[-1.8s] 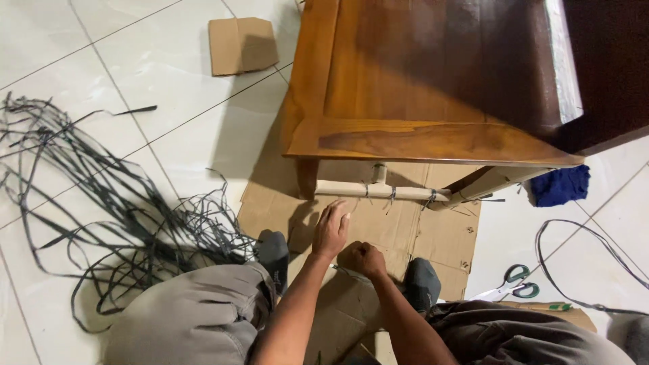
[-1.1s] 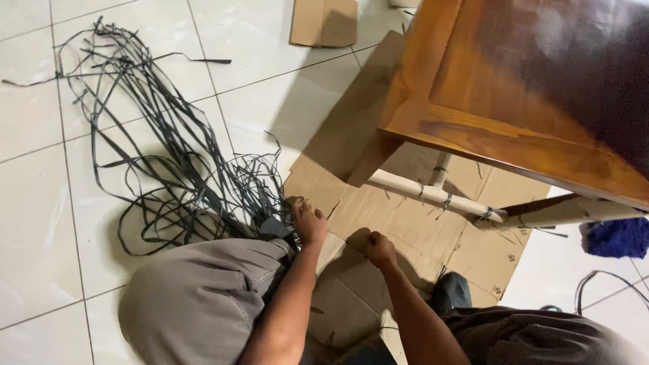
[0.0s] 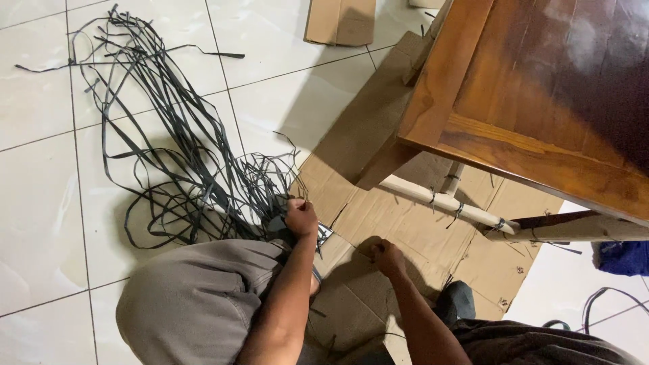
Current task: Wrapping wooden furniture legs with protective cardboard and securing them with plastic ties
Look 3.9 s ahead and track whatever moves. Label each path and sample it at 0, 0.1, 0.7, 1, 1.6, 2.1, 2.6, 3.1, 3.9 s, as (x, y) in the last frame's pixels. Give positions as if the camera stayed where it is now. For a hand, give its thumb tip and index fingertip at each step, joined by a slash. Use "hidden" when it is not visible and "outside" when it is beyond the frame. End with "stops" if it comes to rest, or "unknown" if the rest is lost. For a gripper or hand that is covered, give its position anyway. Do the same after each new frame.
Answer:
short black plastic tie: (302, 193) (303, 194) (346, 203) (357, 230) (367, 240) (400, 249) (407, 241) (406, 249) (399, 218)
left hand: (307, 203)/(303, 202) (309, 201)/(305, 200) (358, 222)/(358, 225) (373, 254)/(361, 252) (368, 221)/(365, 223) (404, 246)/(399, 246) (409, 242)/(406, 239) (399, 200)/(409, 186) (404, 190)/(404, 188)
right hand: (372, 249)/(376, 247) (372, 250)/(375, 248) (374, 238)/(373, 239) (371, 226)/(367, 230) (380, 261)/(377, 260) (401, 254)/(398, 248) (405, 250)/(404, 251) (403, 243)/(406, 245) (400, 206)/(401, 203)

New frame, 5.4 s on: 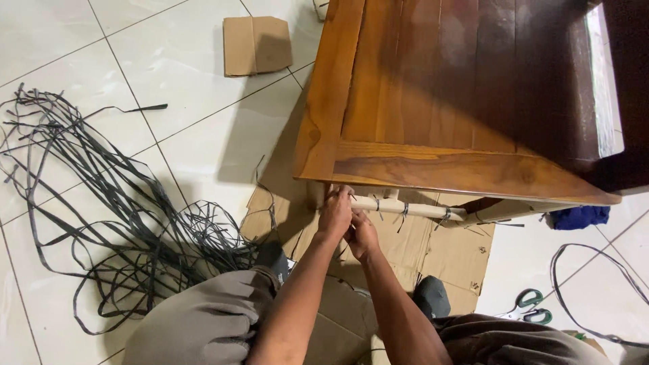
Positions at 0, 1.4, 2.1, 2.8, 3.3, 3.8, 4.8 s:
short black plastic tie: (352, 206) (344, 212) (342, 213) (347, 193) (351, 199) (351, 205) (349, 199)
left hand: (348, 199)/(352, 194) (340, 212)/(342, 208) (335, 209)/(339, 201) (341, 215)/(344, 212) (343, 211)/(346, 205) (346, 214)/(347, 202) (353, 213)/(351, 208)
right hand: (349, 213)/(349, 209) (349, 229)/(345, 220) (345, 230)/(340, 229) (348, 184)/(346, 189) (362, 175)/(354, 182) (359, 214)/(355, 222) (345, 209)/(342, 218)

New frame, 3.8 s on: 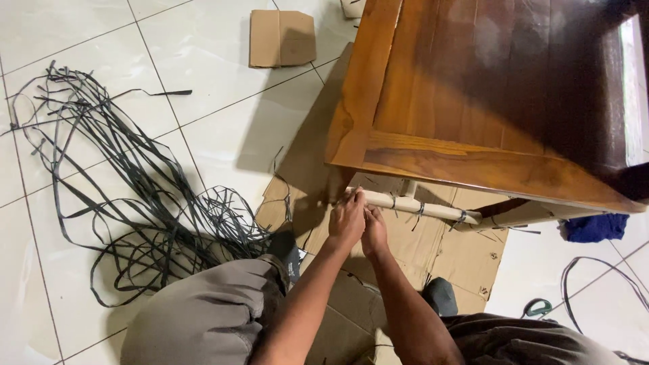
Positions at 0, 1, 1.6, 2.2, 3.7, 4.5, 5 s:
left hand: (358, 210)/(360, 198) (365, 209)/(363, 204) (357, 209)/(361, 204) (356, 212)/(355, 209) (351, 227)/(352, 218) (358, 207)/(354, 204) (362, 205)/(358, 203)
right hand: (369, 212)/(365, 220) (356, 206)/(353, 214) (360, 214)/(356, 223) (356, 222)/(355, 233) (363, 197)/(364, 205) (361, 203)/(361, 207) (360, 205)/(359, 210)

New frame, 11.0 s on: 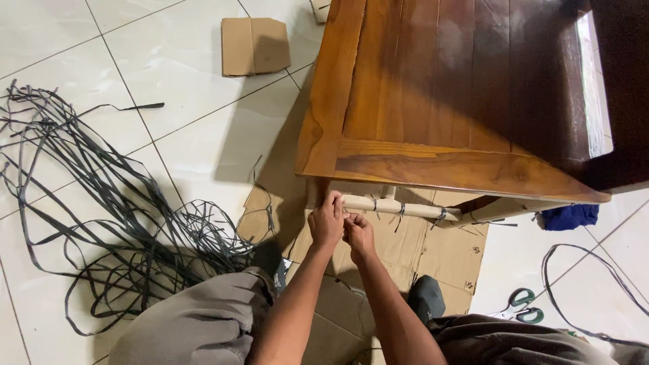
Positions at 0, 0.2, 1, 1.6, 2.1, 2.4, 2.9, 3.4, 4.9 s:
right hand: (345, 219)/(344, 220) (345, 217)/(344, 216) (347, 207)/(344, 204) (346, 205)/(345, 209) (346, 206)/(347, 207) (347, 202)/(354, 204) (349, 205)/(349, 202) stops

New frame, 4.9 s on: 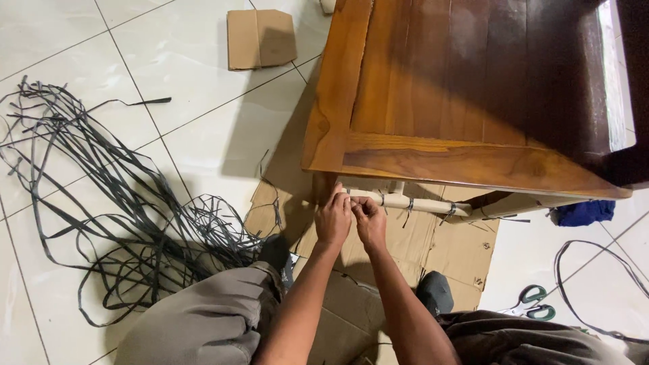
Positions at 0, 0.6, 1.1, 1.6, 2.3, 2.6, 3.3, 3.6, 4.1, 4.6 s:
wooden chair: (473, 84) (473, 84) (473, 84) (473, 84) (473, 84) (473, 84) (486, 63) (487, 63) (513, 41) (523, 20)
short black plastic tie: (349, 196) (353, 202) (352, 201) (354, 201) (356, 207) (366, 235) stops
large flat cardboard sheet: (379, 208) (379, 208) (379, 208) (379, 208) (379, 208) (379, 208) (389, 205) (392, 203) (408, 184) (424, 166)
left hand: (348, 200)/(348, 198) (345, 201)/(345, 196) (345, 204)/(346, 196) (351, 199)/(348, 194) (353, 199)/(352, 196) (327, 183)/(327, 190) (321, 142)/(313, 145) (323, 135)/(315, 139) (346, 133)/(327, 137) (381, 158)/(376, 148)
right hand: (352, 204)/(351, 202) (354, 214)/(353, 215) (356, 216)/(352, 215) (358, 217)/(354, 218) (359, 219)/(355, 221) (400, 191)/(400, 188) (401, 185)/(436, 165) (415, 180)/(437, 160) (454, 147)/(459, 139) (529, 121)/(506, 118)

